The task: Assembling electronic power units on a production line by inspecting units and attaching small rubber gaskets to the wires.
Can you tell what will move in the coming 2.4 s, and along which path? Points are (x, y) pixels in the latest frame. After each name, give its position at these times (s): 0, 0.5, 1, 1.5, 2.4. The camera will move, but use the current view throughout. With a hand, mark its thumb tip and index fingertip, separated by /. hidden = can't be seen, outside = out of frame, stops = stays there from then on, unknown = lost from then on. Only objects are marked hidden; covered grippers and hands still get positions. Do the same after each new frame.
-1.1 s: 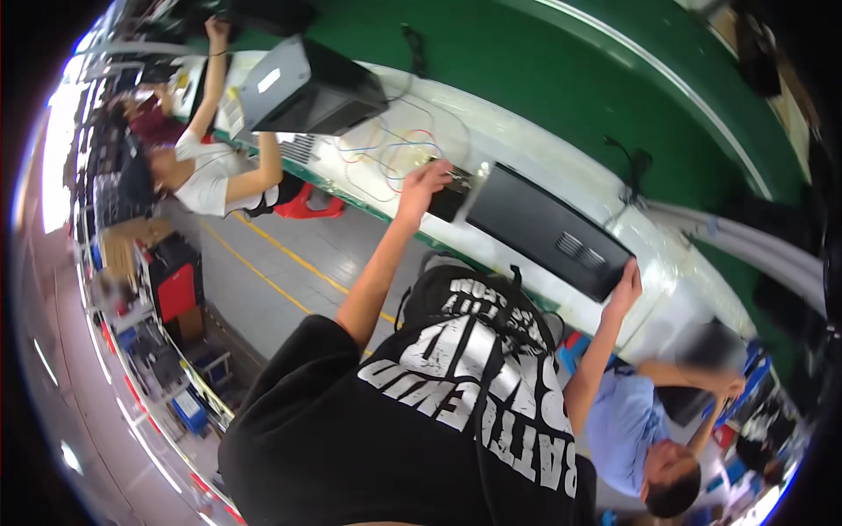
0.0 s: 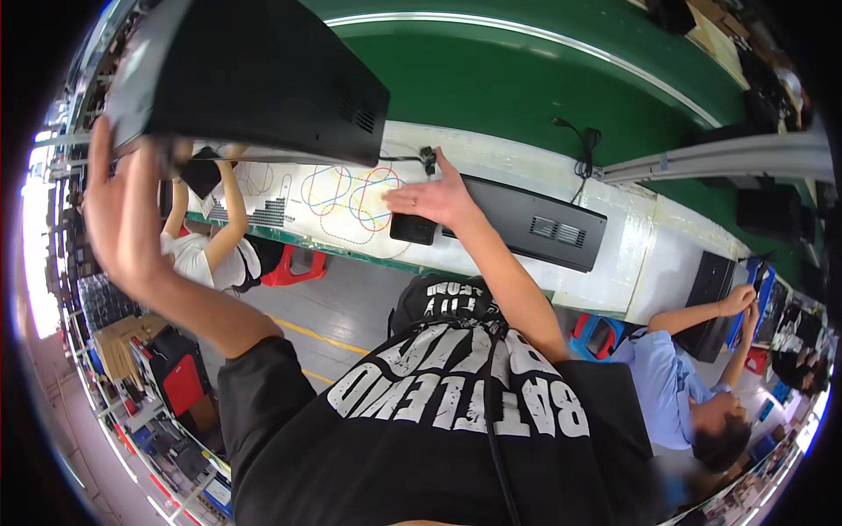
black boxy power unit with white label and cord: (250, 82) (583, 162) (682, 235) (643, 246) (647, 238)
left hand: (133, 151)/(129, 125) (566, 82)/(634, 117) (719, 211)/(723, 225) (672, 244)/(664, 241) (394, 212)/(393, 207)
right hand: (442, 152)/(405, 183) (612, 262)/(604, 246) (650, 292)/(647, 285) (638, 276)/(627, 264) (571, 291)/(578, 284)

